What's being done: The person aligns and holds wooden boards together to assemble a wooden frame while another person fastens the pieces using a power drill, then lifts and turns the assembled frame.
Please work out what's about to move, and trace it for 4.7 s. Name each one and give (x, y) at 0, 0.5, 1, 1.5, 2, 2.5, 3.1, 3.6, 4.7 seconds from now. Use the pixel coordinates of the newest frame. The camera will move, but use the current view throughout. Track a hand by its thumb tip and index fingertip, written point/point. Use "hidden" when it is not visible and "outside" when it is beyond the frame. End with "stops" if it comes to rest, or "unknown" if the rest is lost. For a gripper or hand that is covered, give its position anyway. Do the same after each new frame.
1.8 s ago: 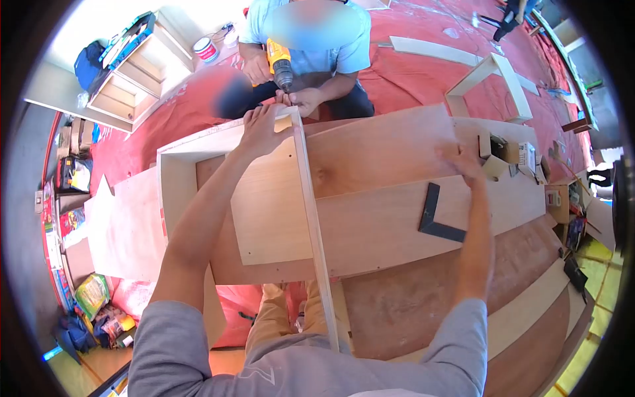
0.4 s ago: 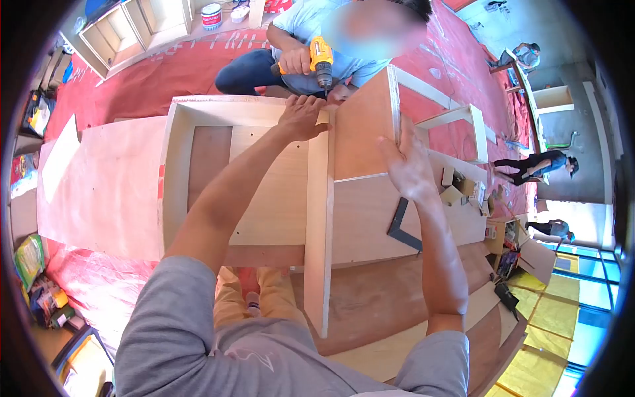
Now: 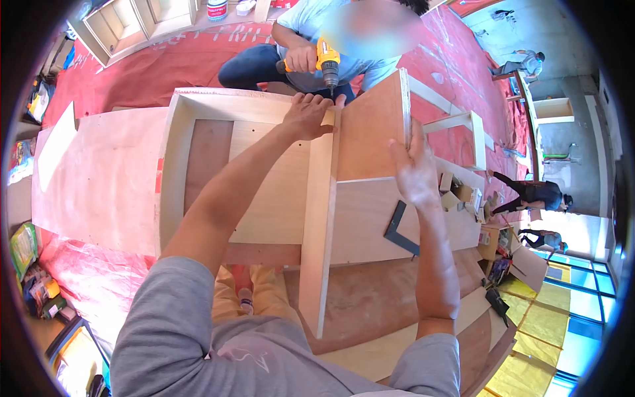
small brown plywood board: (372, 131) (372, 133) (371, 131) (371, 133) (371, 134) (368, 137) (369, 138) (369, 133) (379, 244)
left hand: (335, 131)/(330, 103) (334, 131)/(330, 105) (332, 132)/(330, 105) (332, 133)/(330, 105) (333, 132)/(329, 104) (333, 133)/(327, 109) (332, 134)/(324, 118) (334, 133)/(323, 121) (169, 219)/(156, 208)
right hand: (396, 140)/(406, 116) (396, 140)/(405, 117) (393, 138)/(407, 116) (393, 138)/(409, 113) (391, 138)/(405, 117) (394, 139)/(401, 118) (391, 138)/(405, 117) (394, 137)/(405, 118) (379, 286)/(382, 279)

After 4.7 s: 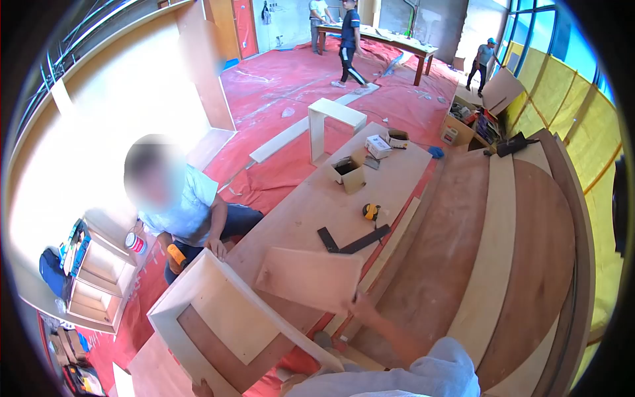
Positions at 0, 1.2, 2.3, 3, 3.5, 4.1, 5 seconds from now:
U-shaped wooden frame: (187, 288) (178, 298) (172, 308) (175, 302) (174, 304) (147, 345) (159, 328)
small brown plywood board: (310, 280) (290, 290) stops
left hand: (204, 377)/(196, 377) (205, 379)/(201, 380) outside (209, 384)/(202, 378) (210, 382)/(202, 377) outside outside
right hand: (340, 302)/(343, 294) (289, 339)/(288, 327) (267, 357)/(265, 339) (290, 336)/(297, 323) (289, 336)/(295, 318) outside outside

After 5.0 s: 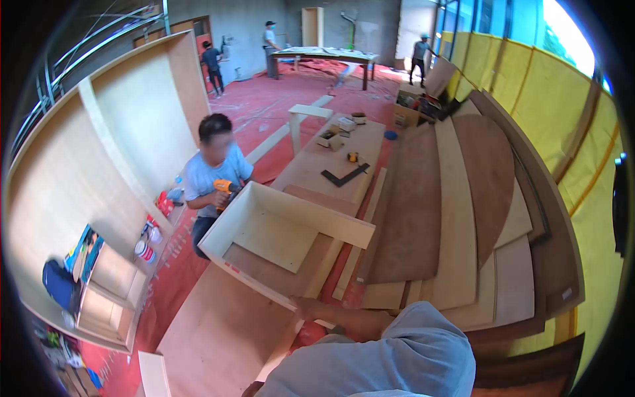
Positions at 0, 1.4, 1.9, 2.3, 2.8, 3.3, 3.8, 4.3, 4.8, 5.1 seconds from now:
left hand: (271, 367)/(271, 367) (299, 347)/(298, 347) (291, 352)/(290, 351) (284, 375)/(282, 374) (269, 367)/(263, 364) (279, 316)/(268, 314) (254, 281)/(249, 281) stops
right hand: (295, 313)/(291, 299) (296, 313)/(291, 300) (296, 313)/(290, 300) (296, 313)/(289, 301) (294, 310)/(290, 297) (318, 261)/(321, 246) (329, 221)/(331, 214) stops

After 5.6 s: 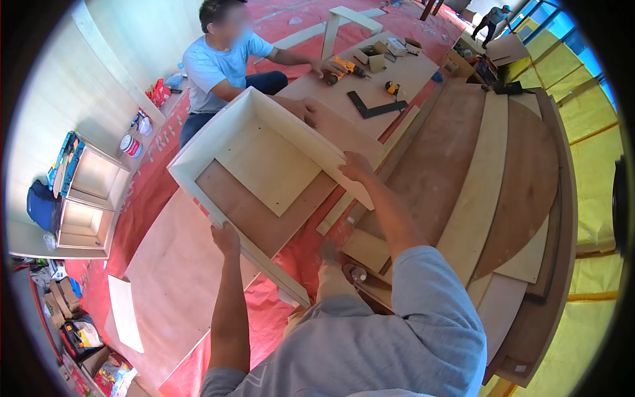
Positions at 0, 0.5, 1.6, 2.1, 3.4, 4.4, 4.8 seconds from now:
U-shaped wooden frame: (212, 134) (222, 124) stops
left hand: (225, 222)/(217, 222) (220, 227)/(214, 228) (213, 229)/(200, 225) (213, 228)/(199, 225) (216, 226)/(204, 224) stops

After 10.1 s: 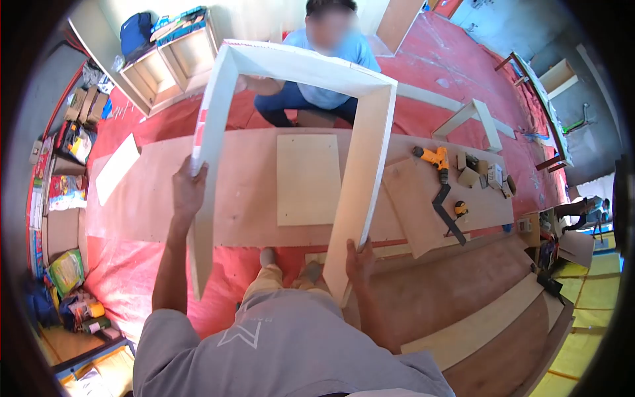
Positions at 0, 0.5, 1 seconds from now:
U-shaped wooden frame: (310, 69) (418, 57) (311, 253)
left hand: (203, 164)/(201, 156) (129, 23)/outside (297, 127)/(296, 121)
right hand: (350, 240)/(359, 234) (340, 266)/(367, 230) (328, 170)/(336, 161)

